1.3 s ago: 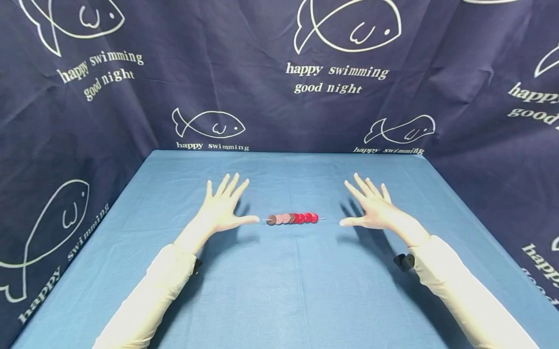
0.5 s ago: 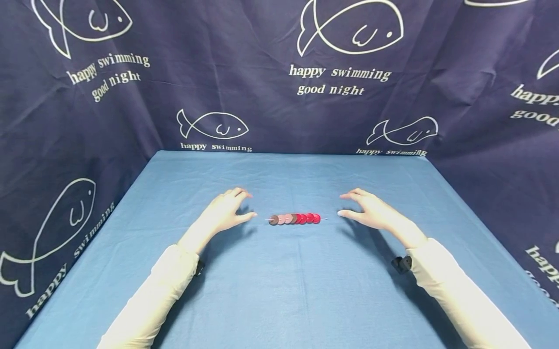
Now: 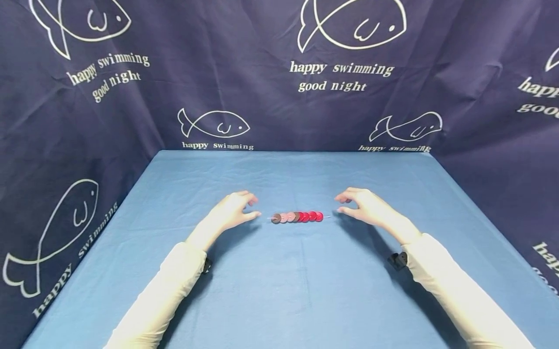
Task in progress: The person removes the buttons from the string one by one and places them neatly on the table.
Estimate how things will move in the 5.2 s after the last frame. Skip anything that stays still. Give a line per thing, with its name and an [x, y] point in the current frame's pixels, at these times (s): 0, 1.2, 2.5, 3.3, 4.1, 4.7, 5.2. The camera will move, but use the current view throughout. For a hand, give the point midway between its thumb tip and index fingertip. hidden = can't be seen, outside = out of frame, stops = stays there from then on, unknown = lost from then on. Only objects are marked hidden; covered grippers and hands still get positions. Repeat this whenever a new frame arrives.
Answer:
left hand: [263, 209] [271, 218] [271, 220] [262, 219] [270, 219] stops
right hand: [343, 206] [327, 212] [321, 219] stops

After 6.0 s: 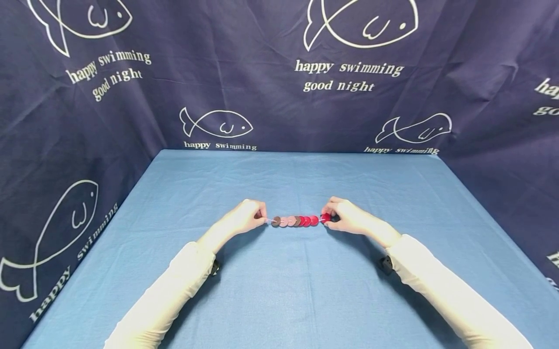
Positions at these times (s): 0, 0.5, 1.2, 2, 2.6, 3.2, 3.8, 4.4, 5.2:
red button: [326, 218] [329, 218] [333, 218] [336, 218] [340, 218] stops
right hand: [330, 221] [333, 219] [337, 219] [340, 219] [344, 221] [346, 220] [347, 222] [346, 221] [343, 218]

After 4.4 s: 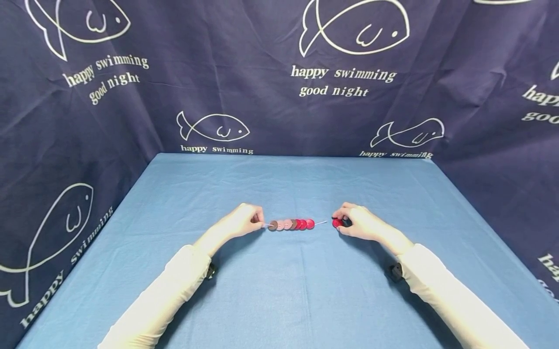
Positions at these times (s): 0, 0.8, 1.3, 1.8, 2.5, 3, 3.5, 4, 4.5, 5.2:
right hand: [341, 223] [339, 221] [335, 217] [328, 216] [320, 217] [314, 217] [310, 219] [308, 223] stops

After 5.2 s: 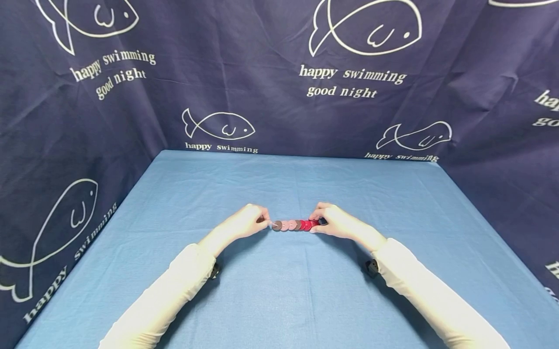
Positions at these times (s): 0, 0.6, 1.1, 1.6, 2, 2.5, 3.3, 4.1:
red button: [314, 224] [314, 224] [315, 223] [319, 222] [320, 221] [322, 221] [324, 221] [328, 221]
right hand: [316, 228] [316, 228] [318, 225] [322, 225] [323, 225] [326, 224] [328, 224] [332, 223]

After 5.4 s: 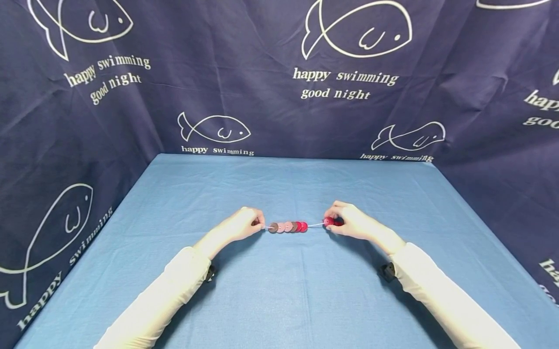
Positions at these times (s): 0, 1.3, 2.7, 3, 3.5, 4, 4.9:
red button: [328, 222] [334, 222] [343, 224] [344, 223] [347, 222] [352, 222] [353, 224]
right hand: [332, 224] [339, 225] [347, 223] [348, 223] [351, 223] [357, 223] [357, 226]

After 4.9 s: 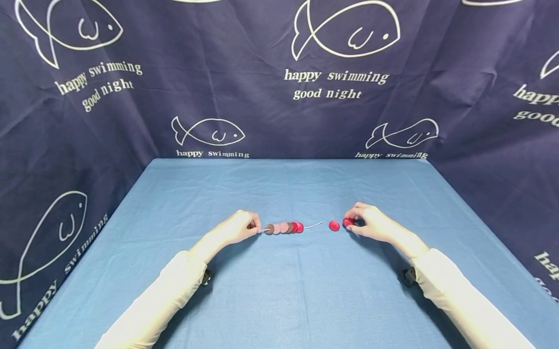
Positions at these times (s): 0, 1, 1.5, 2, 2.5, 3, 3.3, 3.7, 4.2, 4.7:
right hand: [352, 224] [350, 228] [349, 228] [350, 226] [349, 226] [348, 221] [345, 218] [339, 217] [334, 216] [326, 216]

